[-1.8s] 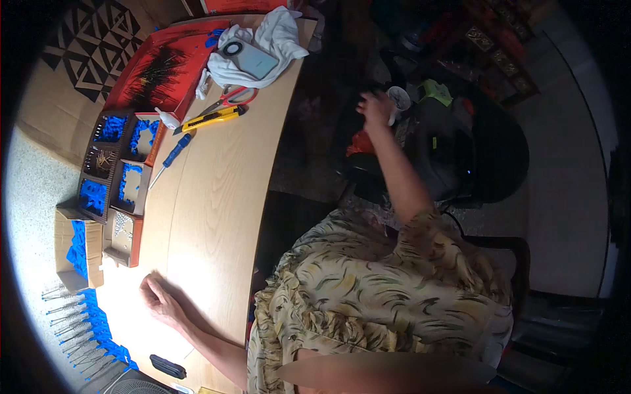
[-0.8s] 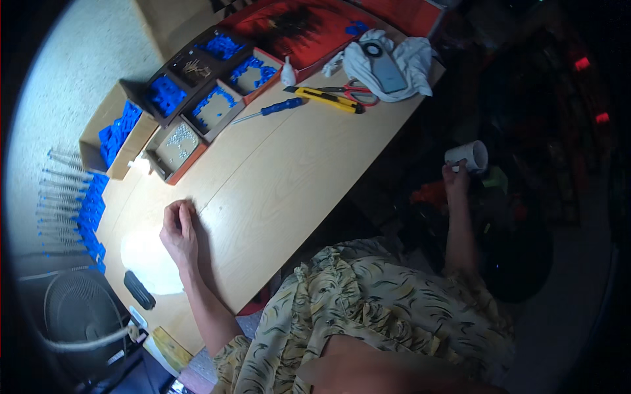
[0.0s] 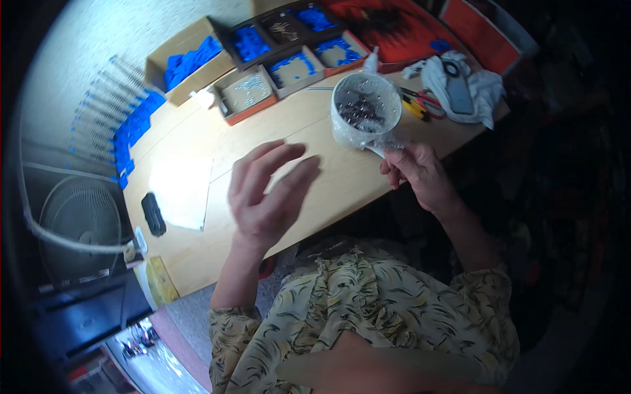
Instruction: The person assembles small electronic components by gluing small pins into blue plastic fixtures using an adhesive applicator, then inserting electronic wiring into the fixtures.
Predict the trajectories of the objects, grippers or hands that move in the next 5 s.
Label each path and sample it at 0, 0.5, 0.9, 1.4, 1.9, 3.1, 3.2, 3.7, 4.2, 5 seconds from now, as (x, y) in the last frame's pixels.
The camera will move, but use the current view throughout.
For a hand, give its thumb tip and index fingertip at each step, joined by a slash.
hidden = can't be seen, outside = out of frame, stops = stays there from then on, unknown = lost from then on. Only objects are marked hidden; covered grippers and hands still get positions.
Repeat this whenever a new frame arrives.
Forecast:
white mug: (365, 110) (288, 141) (282, 144) (283, 173) (278, 170) (240, 192) (238, 192) (257, 187) (289, 184) (333, 126)
clear plastic wrap: (367, 101) (289, 137) (284, 139) (275, 156) (260, 149) (407, 288) (415, 293) (459, 286) (480, 281) (347, 118)
left hand: (311, 170)/(313, 159) (314, 184)/(314, 178) (321, 182)/(320, 172) (260, 151)/(259, 138) (213, 160)/(212, 147) (128, 241)/(128, 240) (129, 245)/(130, 243) (141, 252)/(144, 259) (160, 251)/(164, 264) (417, 181)/(420, 167)
right hand: (389, 150)/(379, 157) (343, 173)/(342, 193) (344, 177)/(344, 191) (336, 193)/(339, 201) (331, 198)/(342, 208) (320, 288)/(310, 265) (312, 280)/(304, 254) (334, 282)/(322, 260) (348, 282)/(334, 263) (355, 199)/(345, 185)

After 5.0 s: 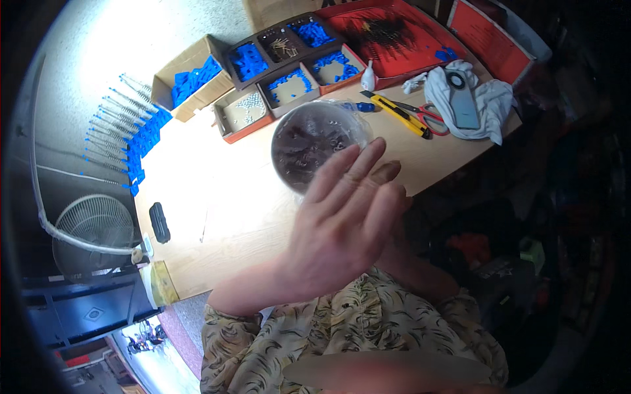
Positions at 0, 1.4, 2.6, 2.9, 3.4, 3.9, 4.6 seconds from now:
white mug: (315, 146) (511, 231) (513, 237) hidden hidden hidden hidden
clear plastic wrap: (320, 140) (520, 232) (516, 235) hidden hidden hidden hidden
left hand: (391, 207)/(392, 193) (332, 224)/(341, 222) (339, 228)/(351, 222) (341, 224)/(348, 216) (339, 225)/(345, 214) (312, 189)/(315, 183) (210, 79)/(205, 70)
right hand: (337, 220)/(328, 205) (503, 231)/(500, 229) (509, 157)/(500, 151) (524, 280)/(476, 318) (592, 176)/(576, 185) (285, 108)/(310, 134) (290, 149)/(293, 152)

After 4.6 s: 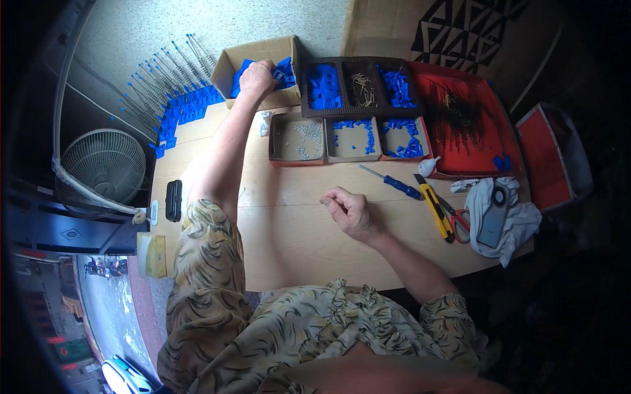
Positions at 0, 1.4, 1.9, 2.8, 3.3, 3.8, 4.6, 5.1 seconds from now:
blue slotted plastic fixture: hidden (293, 190) (290, 183) (283, 190) (288, 189) (288, 179) (277, 186) (286, 178)
blue square plate with round hole: hidden hidden (336, 205) (343, 224) stops
left hand: (273, 80)/(272, 68) (289, 183)/(291, 180) (283, 178)/(284, 175) (291, 195)/(291, 177) (289, 190)/(297, 180) (282, 179)/(297, 166) (265, 173)/(286, 177) (268, 177)/(276, 168)
right hand: (326, 201)/(327, 202) (337, 74)/(331, 62) (340, 193)/(341, 194) (404, 79)/(405, 72) (406, 77)/(402, 74) (340, 182)/(336, 176) (343, 195)/(342, 190) (345, 185)/(342, 178)

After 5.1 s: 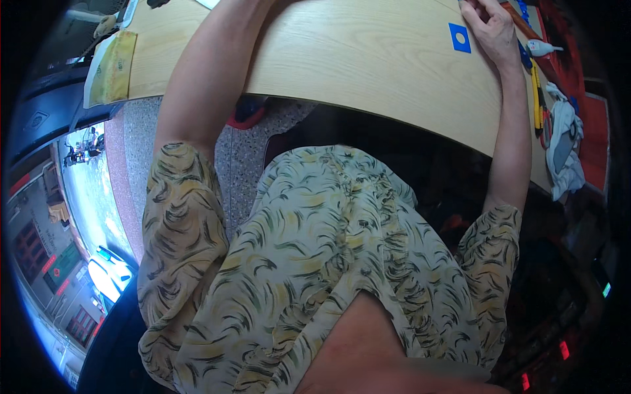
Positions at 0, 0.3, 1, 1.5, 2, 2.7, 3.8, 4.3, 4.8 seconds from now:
right hand: (467, 2)/outside (469, 4)/(468, 0) (476, 8)/(475, 5) (486, 3)/(487, 1) outside/(491, 12) outside/(484, 8) outside/(476, 9) (465, 1)/(472, 6) (477, 3)/(478, 8)

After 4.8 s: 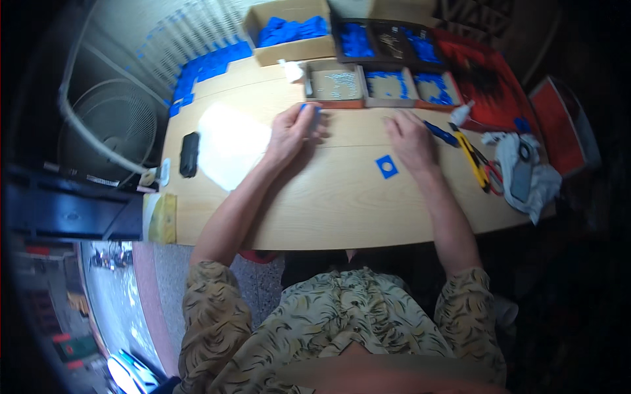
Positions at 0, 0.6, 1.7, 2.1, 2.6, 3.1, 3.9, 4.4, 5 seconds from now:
blue slotted plastic fixture: (311, 116) (332, 124) (326, 124) (325, 123) (325, 124) (331, 132) (331, 132) (323, 130) (324, 129)
small blue plastic lever: hidden (393, 138) (393, 138) (393, 138) (387, 135) (321, 122) (325, 125) stops
left hand: (311, 105)/(322, 109) (319, 117)/(339, 114) (313, 117)/(332, 117) (312, 115)/(331, 117) (312, 115)/(331, 117) (321, 126)/(334, 117) (334, 140)/(331, 116) (328, 136)/(334, 115) (327, 136)/(330, 128)
right hand: (391, 120)/(395, 122) (432, 107)/(432, 103) (429, 129)/(427, 119) (408, 141)/(411, 135) (398, 140)/(403, 137) (344, 127)/(339, 118) (349, 133)/(346, 125) (344, 139)/(343, 132) (345, 141)/(342, 129)

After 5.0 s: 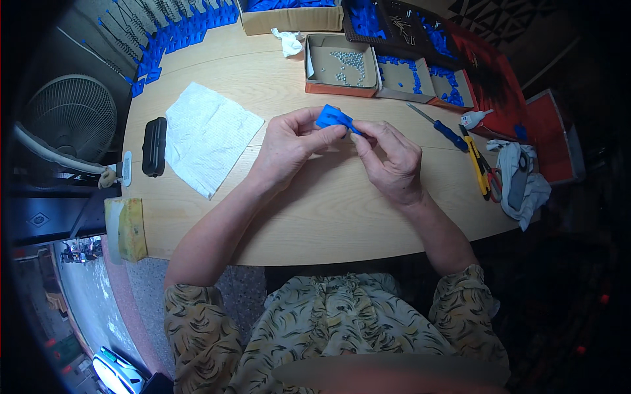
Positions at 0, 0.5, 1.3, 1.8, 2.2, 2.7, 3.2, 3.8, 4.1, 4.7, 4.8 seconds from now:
blue slotted plastic fixture: (333, 119) (333, 117) (322, 112) (328, 111) (324, 110) (343, 123) (354, 133) (355, 127) stops
small blue plastic lever: (353, 129) (342, 132) (325, 130) (332, 130) (327, 128) (341, 144) (355, 155) (352, 147) (350, 143) stops
thin metal pin: hidden hidden hidden hidden hidden (363, 127) (370, 131) (372, 135) (374, 137) stops
left hand: (339, 130)/(339, 117) (336, 127)/(339, 108) (325, 116)/(325, 102) (328, 115)/(329, 99) (323, 113)/(328, 99) (339, 127)/(348, 110) (355, 142)/(359, 117) (355, 146)/(354, 104) (353, 148)/(349, 99) (349, 146)/(340, 134) (347, 147)/(337, 142)
right hand: (360, 137)/(360, 124) (354, 147)/(354, 131) (404, 60)/(401, 51) (396, 23)/(397, 26) (398, 21)/(397, 26) (377, 124)/(375, 117) (376, 140)/(374, 131) (382, 135)/(375, 132) (383, 140)/(381, 137) (375, 147)/(379, 140) (371, 146)/(376, 141)

